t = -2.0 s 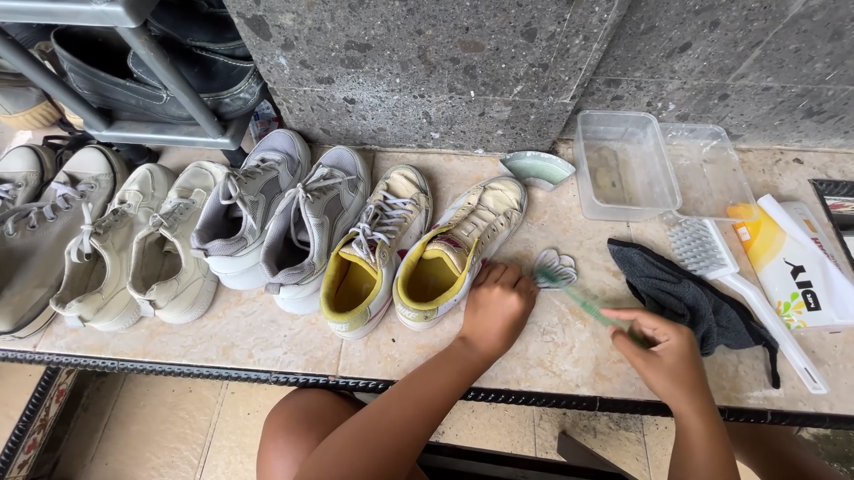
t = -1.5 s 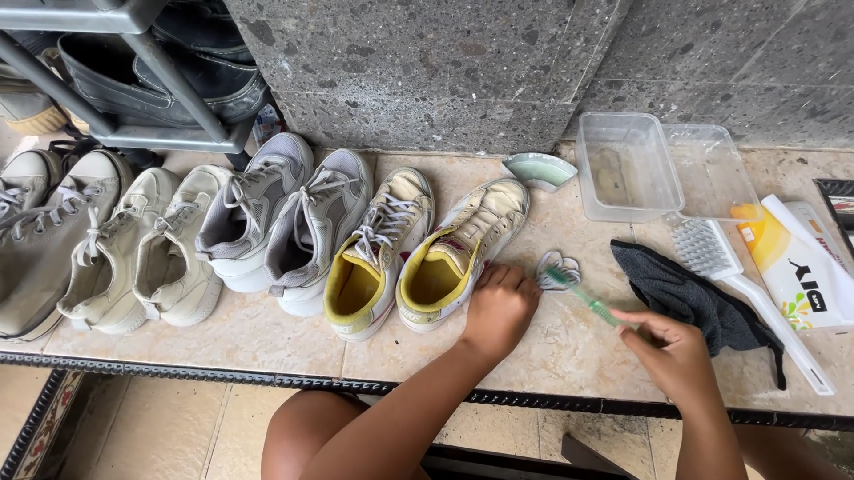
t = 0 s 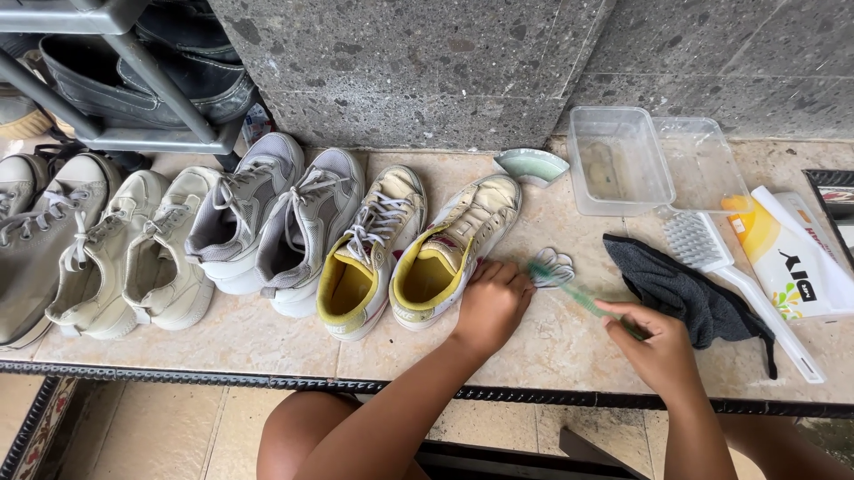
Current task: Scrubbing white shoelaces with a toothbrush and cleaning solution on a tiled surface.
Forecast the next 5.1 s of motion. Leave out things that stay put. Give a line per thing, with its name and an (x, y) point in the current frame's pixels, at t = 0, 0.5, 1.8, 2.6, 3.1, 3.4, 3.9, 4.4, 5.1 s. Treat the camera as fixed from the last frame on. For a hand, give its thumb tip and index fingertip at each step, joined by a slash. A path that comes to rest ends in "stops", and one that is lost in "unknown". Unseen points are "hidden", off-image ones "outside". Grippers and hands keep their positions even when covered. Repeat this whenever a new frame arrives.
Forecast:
green toothbrush: (582, 299) (578, 299) (637, 266) (629, 270) (573, 198) (557, 194) (579, 188) (586, 257) (618, 269)
bundled white shoelace: (547, 269) (548, 270) (537, 282) (530, 320) (557, 310) (554, 304) (548, 306) (550, 305) (549, 294)
left hand: (531, 286)/(523, 285) (529, 284)/(522, 286) (560, 310)/(529, 295) (525, 306)/(539, 303) (531, 336)/(526, 312) (536, 334)/(530, 304) (516, 328)/(507, 333) (509, 337)/(520, 297) (531, 318)/(522, 316)
right hand: (605, 325)/(597, 301) (611, 330)/(599, 305) (656, 300)/(656, 279) (646, 301)/(646, 281) (585, 225)/(586, 206) (565, 214)/(566, 203) (586, 226)/(588, 204) (605, 294)/(602, 264) (635, 301)/(635, 287)

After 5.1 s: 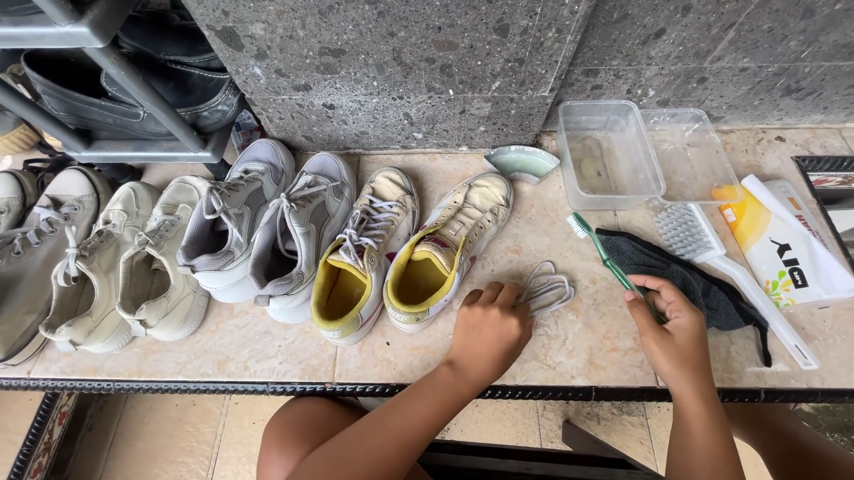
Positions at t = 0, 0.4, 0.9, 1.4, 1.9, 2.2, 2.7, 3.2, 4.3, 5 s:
green toothbrush: (611, 263) (646, 245) (600, 259) (569, 262) (568, 283) (601, 273) (589, 307) (576, 308) (577, 307) (587, 302)
bundled white shoelace: (543, 291) (541, 292) (540, 299) (544, 298) (548, 295) (551, 292) (540, 275) stops
left hand: (526, 314)/(517, 313) (540, 320)/(510, 288) (540, 333)/(508, 308) (533, 332)/(519, 297) (525, 315)/(521, 317) (520, 314)/(521, 319) (516, 290)/(515, 302) (516, 286)/(513, 303) (512, 297)/(520, 294) (511, 298)/(520, 292)
right hand: (629, 294)/(628, 280) (648, 287)/(639, 272) (601, 309)/(590, 298) (576, 301)/(571, 297) (580, 311)/(595, 279) (625, 312)/(616, 288) (617, 332)/(597, 308) (603, 329)/(581, 305) (604, 332)/(586, 310) (612, 326)/(598, 307)

